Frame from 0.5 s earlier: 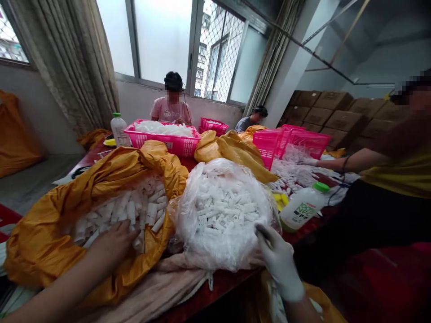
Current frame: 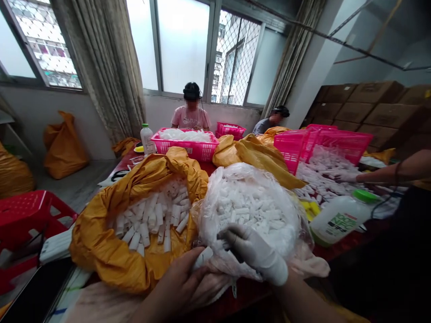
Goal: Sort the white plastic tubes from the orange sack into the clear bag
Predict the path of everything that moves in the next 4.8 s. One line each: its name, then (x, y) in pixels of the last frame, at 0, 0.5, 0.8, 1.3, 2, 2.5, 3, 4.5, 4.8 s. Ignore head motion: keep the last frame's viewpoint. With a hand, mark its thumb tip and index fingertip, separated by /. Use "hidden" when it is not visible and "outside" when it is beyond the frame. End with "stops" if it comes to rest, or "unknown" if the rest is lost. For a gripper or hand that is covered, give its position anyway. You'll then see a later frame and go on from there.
white plastic tube: (203, 257) (209, 261) (202, 259) (206, 265) (209, 265) hidden hidden hidden hidden
white plastic tube: hidden hidden hidden hidden hidden hidden (182, 256) (200, 261) (200, 266)
left hand: (207, 267)/(210, 252) (215, 269)/(220, 264) (209, 265)/(209, 258) (213, 271)/(213, 280) (222, 271)/(224, 279) (175, 244)/(174, 246) (183, 261)/(183, 238) (201, 265)/(209, 265) (210, 263)/(215, 264)
right hand: (225, 230)/(221, 238) (211, 244)/(208, 235) (209, 247)/(212, 237) (217, 251)/(216, 247) (218, 264)/(219, 258) unknown

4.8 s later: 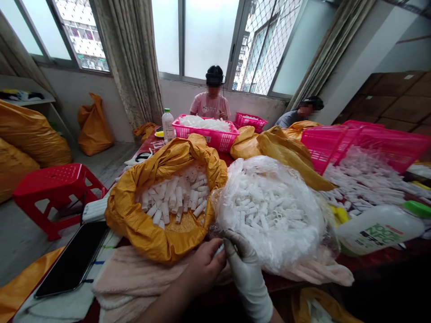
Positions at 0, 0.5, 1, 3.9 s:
left hand: (230, 249)/(233, 252) (197, 203)/(198, 204) (212, 221)/(214, 215) (211, 236)/(213, 224)

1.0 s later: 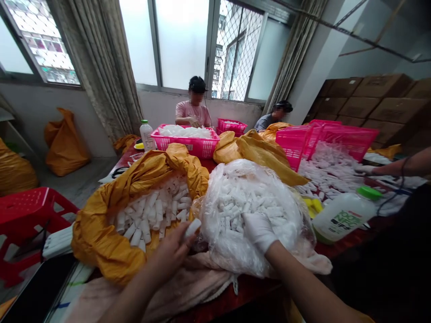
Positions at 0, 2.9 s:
left hand: (192, 232)/(195, 225) (191, 249)/(195, 235)
right hand: (238, 211)/(237, 207) (233, 200)/(231, 195)

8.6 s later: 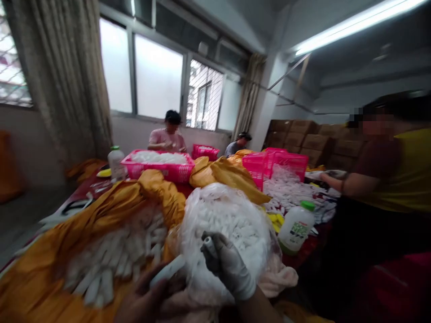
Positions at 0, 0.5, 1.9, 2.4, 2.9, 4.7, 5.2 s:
white plastic tube: (168, 270) (187, 290) hidden hidden hidden hidden hidden
white plastic insert: (210, 246) (200, 270) hidden hidden hidden hidden hidden
white plastic tube: hidden hidden hidden (159, 281) (170, 297) hidden hidden
left hand: (166, 275)/(169, 266) (188, 304)/(193, 285) (134, 256)/(144, 247) (159, 284)/(158, 276) (177, 302)/(176, 282) (141, 295)/(142, 295) (151, 292)/(154, 287)
right hand: (215, 232)/(202, 238) (193, 257)/(194, 254) unknown

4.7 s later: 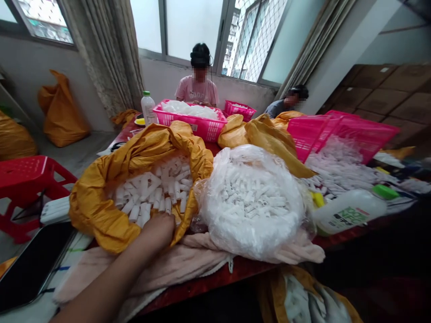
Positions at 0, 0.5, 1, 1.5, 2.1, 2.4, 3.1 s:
white plastic tube: hidden (182, 226) (196, 234) (185, 241) hidden hidden hidden
left hand: (170, 225)/(171, 225) (178, 227)/(181, 223) (195, 244)/(198, 229) (192, 244)/(195, 240) (182, 240)/(187, 239) (160, 223)/(162, 215) unknown

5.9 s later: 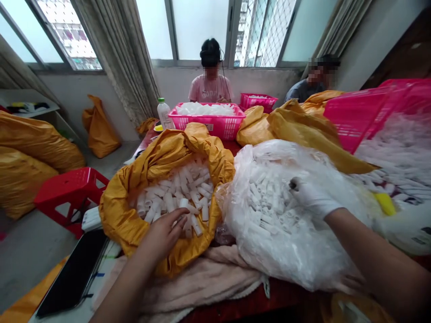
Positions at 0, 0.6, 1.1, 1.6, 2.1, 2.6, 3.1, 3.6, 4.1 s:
white plastic tube: (182, 207) (194, 247) (228, 285) (220, 278) (234, 291) hidden hidden hidden hidden
white plastic insert: hidden (262, 240) (236, 266) hidden hidden hidden hidden hidden hidden
white plastic tube: hidden hidden hidden hidden hidden hidden (194, 211) (227, 267) (206, 257)
white plastic insert: hidden hidden hidden hidden hidden hidden hidden (248, 269) (234, 268)
left hand: (187, 217)/(189, 211) (201, 255)/(200, 244) (234, 294)/(236, 283) (232, 281)/(234, 279) (249, 310)/(254, 295) (191, 208)/(192, 205) (198, 213)/(198, 206) (232, 277)/(236, 255) (209, 255)/(205, 243)

